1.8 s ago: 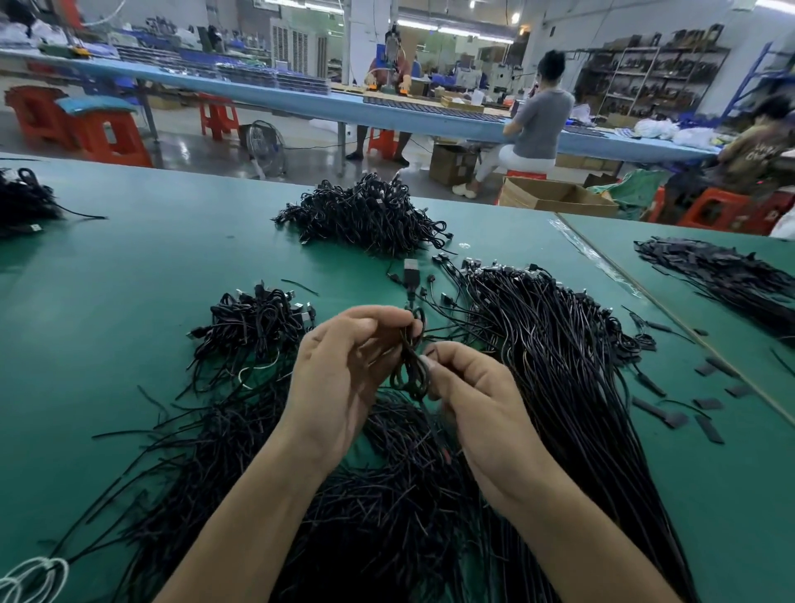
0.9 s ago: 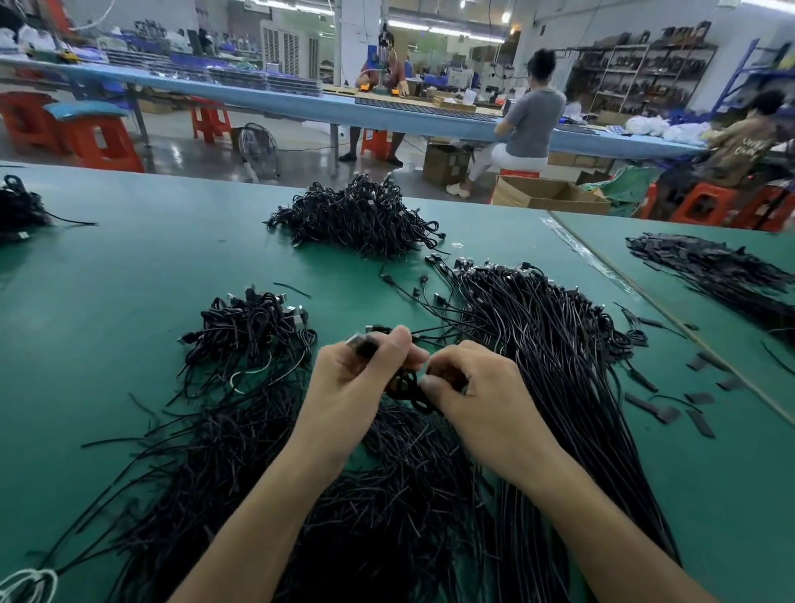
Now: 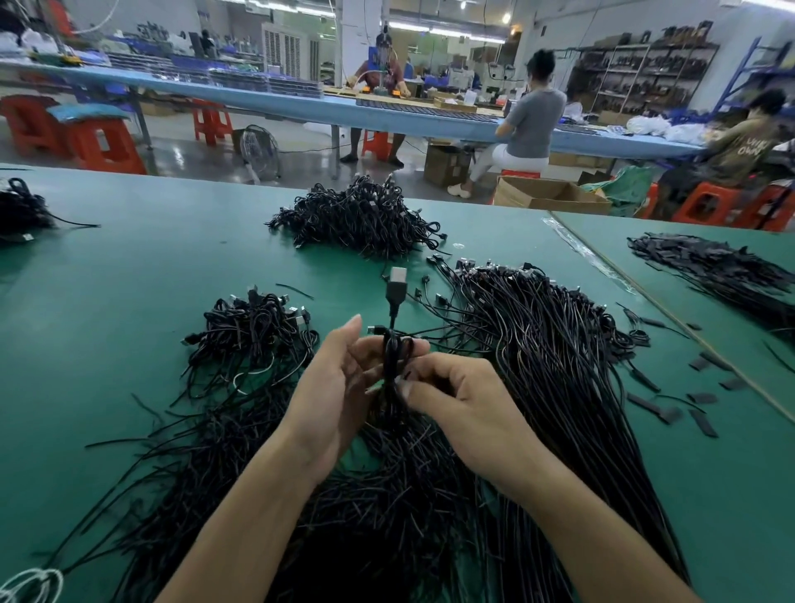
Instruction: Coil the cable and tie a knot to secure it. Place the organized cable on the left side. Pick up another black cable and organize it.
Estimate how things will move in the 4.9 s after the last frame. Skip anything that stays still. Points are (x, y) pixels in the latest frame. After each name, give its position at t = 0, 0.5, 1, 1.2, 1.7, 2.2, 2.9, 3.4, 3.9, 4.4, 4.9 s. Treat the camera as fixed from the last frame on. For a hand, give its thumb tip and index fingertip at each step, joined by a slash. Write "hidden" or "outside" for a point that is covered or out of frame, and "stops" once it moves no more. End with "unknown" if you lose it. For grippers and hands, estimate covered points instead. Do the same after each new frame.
black USB cable: (394, 367) (411, 381) (402, 380) (405, 373) (286, 318) (306, 326) (306, 326) (306, 326) hidden hidden hidden
black USB cable: hidden hidden hidden hidden hidden (426, 378) (397, 368) (424, 363) (355, 357) (371, 389) (379, 417)
left hand: (364, 321)/(424, 352) (451, 411)/(396, 371) (405, 354)/(408, 352) (419, 389)/(403, 358) (300, 318)/(286, 297) (370, 375)/(392, 341) (360, 341)/(324, 376) (446, 373)/(407, 423) (368, 315)/(399, 333) (387, 313)/(396, 364) (409, 348)/(422, 419)
right hand: (395, 385)/(400, 404) (419, 378)/(421, 396) (411, 377)/(406, 395) (403, 386)/(405, 408) (506, 400)/(512, 390) (434, 380)/(419, 382) (450, 386)/(445, 370) (437, 338)/(437, 356) (383, 400)/(390, 428) (399, 367)/(403, 410) (397, 360)/(416, 372)

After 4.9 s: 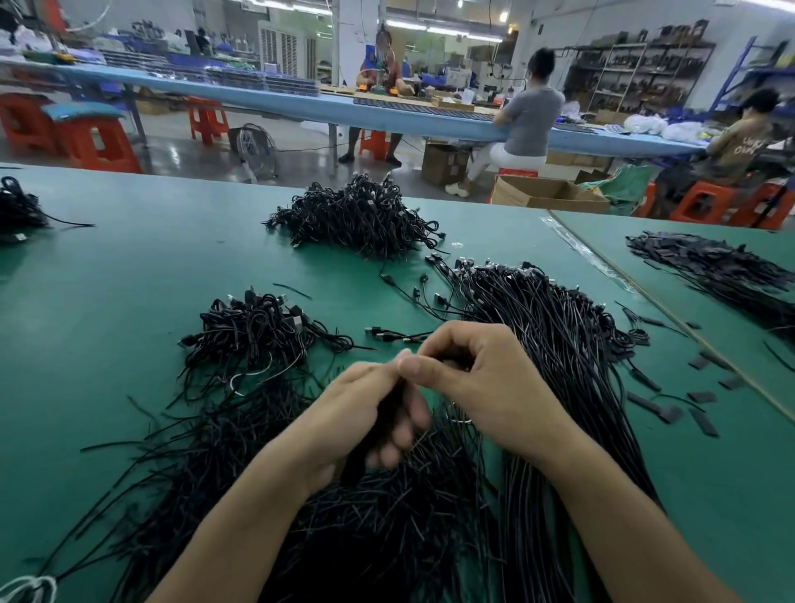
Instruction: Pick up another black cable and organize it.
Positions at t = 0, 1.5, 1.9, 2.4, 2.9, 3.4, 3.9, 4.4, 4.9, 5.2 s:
black USB cable: (379, 420) (359, 408) (380, 413) (386, 414) (352, 394) (353, 384) (360, 369) (366, 369) (393, 374) (371, 365)
left hand: (409, 349)/(423, 422) (395, 340)/(360, 385) (402, 348)/(370, 401) (387, 323)/(437, 401) (342, 315)/(359, 381) (341, 315)/(358, 373) (355, 317)/(377, 373) (367, 326)/(394, 377) (394, 335)/(409, 339) (346, 303)/(415, 336)
right hand: (397, 361)/(416, 374) (411, 362)/(412, 370) (410, 373)/(422, 382) (404, 365)/(416, 375) (399, 463)/(424, 453) (414, 441)/(421, 446) (405, 446)/(406, 443) (426, 387)/(417, 374) (408, 344)/(407, 339) (380, 382)/(373, 375)

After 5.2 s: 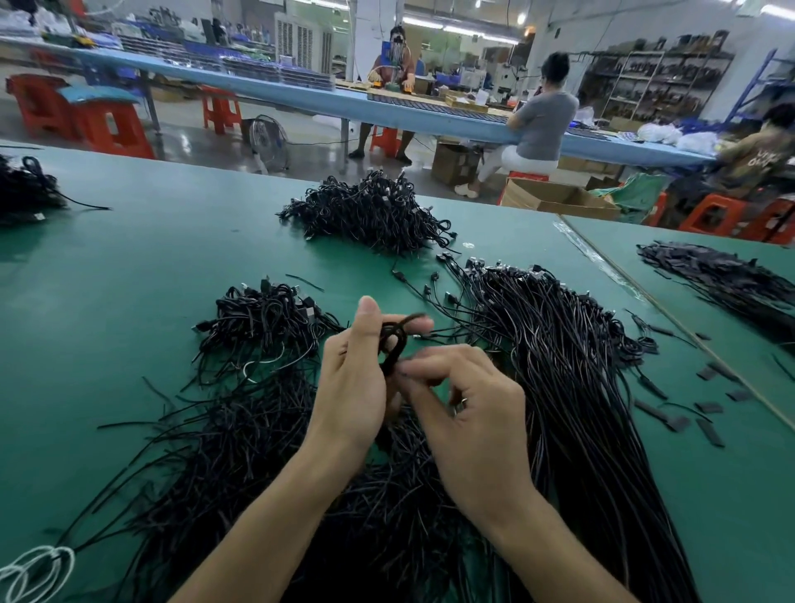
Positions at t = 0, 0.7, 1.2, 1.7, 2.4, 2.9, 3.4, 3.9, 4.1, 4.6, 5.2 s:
black USB cable: (391, 357) (400, 417) (407, 432) (404, 419) (399, 416) (435, 341) (423, 380) (427, 364) (424, 365) (436, 366) (420, 364)
left hand: (370, 295)/(435, 330) (438, 337)/(419, 407) (461, 481)/(450, 449) (436, 392)/(444, 394) (441, 373)/(450, 382) (441, 363)/(433, 344) (438, 346)/(439, 345) (427, 363)/(413, 347) (403, 321)/(413, 334) (454, 379)/(411, 374) (430, 384)/(414, 354)
right hand: (399, 374)/(393, 366) (411, 406)/(408, 402) (413, 415)/(404, 420) (435, 381)/(431, 381) (435, 371)/(422, 370) (445, 341)/(456, 334) (422, 365)/(454, 361) (439, 372)/(460, 358) (426, 382)/(454, 372) (441, 357)/(475, 355) (422, 384)/(437, 377)

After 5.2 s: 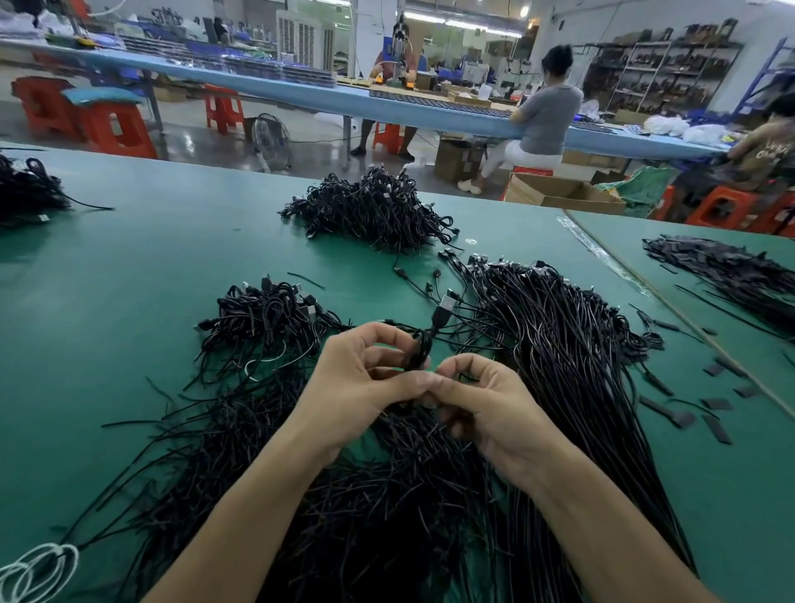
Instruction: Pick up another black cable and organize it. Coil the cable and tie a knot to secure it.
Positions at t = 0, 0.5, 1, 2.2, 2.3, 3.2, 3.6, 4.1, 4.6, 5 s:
black USB cable: (417, 363) (289, 306) (286, 301) (286, 301) (286, 301) hidden hidden hidden hidden hidden
black USB cable: hidden hidden (461, 324) (442, 335) (445, 340) (374, 385) (415, 362) (360, 371) (415, 410) (389, 426)
left hand: (430, 382)/(414, 352) (305, 319)/(280, 294) (411, 365)/(428, 332) (436, 346)/(398, 402) (453, 339)/(416, 411) (411, 306)/(423, 355) (432, 331)/(449, 351) (382, 279)/(405, 325) (440, 351)/(443, 413) (447, 349)/(404, 408)
right hand: (422, 382)/(438, 375) (496, 390)/(498, 357) (470, 326)/(475, 353) (474, 317)/(461, 330) (458, 323)/(445, 341) (432, 339)/(421, 370) (417, 387)/(433, 415) (413, 349)/(402, 377) (427, 388)/(435, 397) (435, 378)/(450, 376)

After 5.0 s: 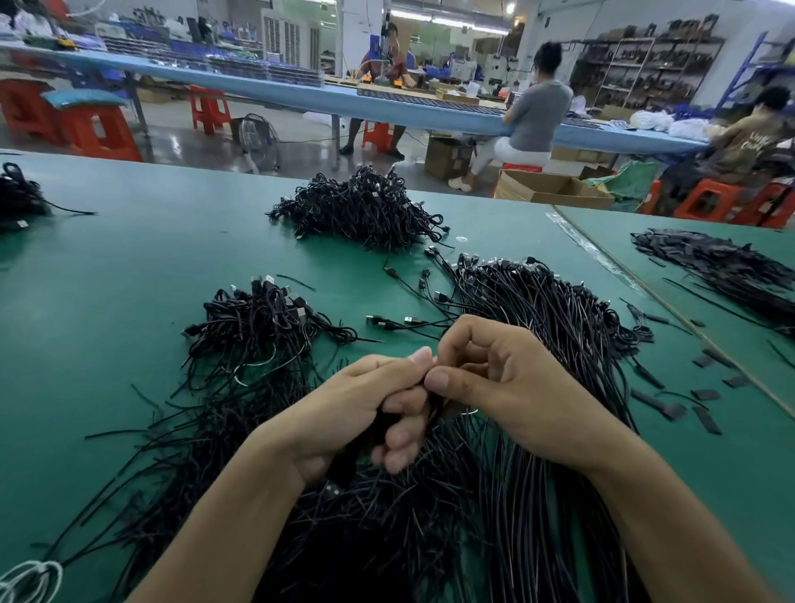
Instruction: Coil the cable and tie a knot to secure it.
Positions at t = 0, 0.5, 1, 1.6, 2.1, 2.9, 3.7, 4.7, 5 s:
black USB cable: (379, 429) (394, 407) (358, 363) (343, 352) (370, 359) (378, 359) (396, 409) (393, 435) (399, 431)
left hand: (436, 349)/(394, 410) (420, 350)/(428, 379) (362, 310)/(375, 367) (332, 310)/(364, 362) (377, 313)/(392, 364) (375, 309)/(423, 334) (433, 350)/(417, 406) (424, 426)/(411, 425) (427, 416)/(418, 419)
right hand: (425, 379)/(440, 377) (413, 373)/(418, 373) (423, 430)/(454, 387) (423, 470)/(437, 465) (478, 333)/(483, 336) (397, 373)/(386, 372) (416, 383)/(418, 389) (417, 424)/(418, 416) (429, 415)/(423, 418)

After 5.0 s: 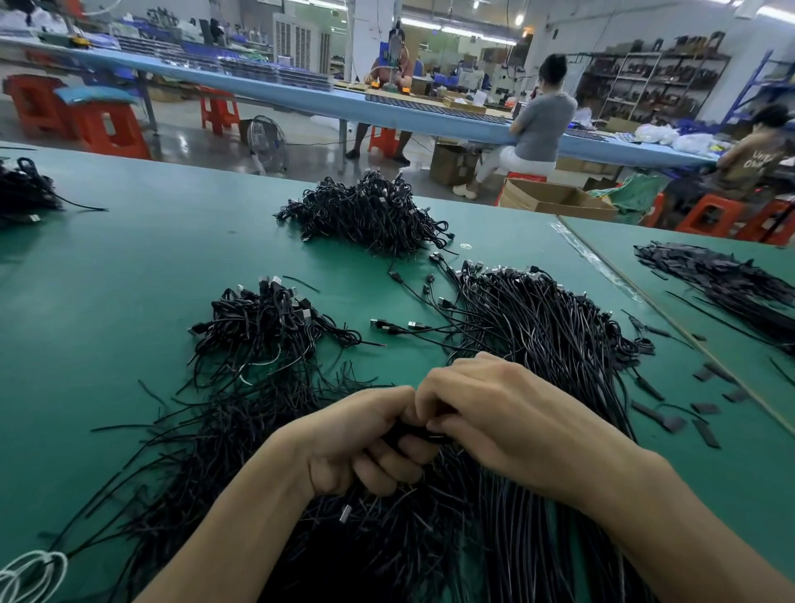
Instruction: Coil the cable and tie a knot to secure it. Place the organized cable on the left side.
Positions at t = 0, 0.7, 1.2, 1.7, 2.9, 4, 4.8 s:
black USB cable: (404, 433) (439, 346) (441, 378) (426, 360) (419, 369) (288, 306) hidden
black USB cable: hidden hidden hidden hidden hidden (467, 390) (405, 331)
left hand: (431, 419)/(423, 422) (445, 358)/(423, 351) (443, 354)/(436, 350) (406, 356)/(415, 350) (442, 372)/(418, 339) (295, 300)/(300, 286) (335, 288)/(307, 325)
right hand: (433, 419)/(428, 421) (444, 349)/(477, 352) (438, 376)/(477, 372) (434, 372)/(475, 372) (420, 377)/(457, 380) (473, 387)/(481, 390) (493, 349)/(504, 392)

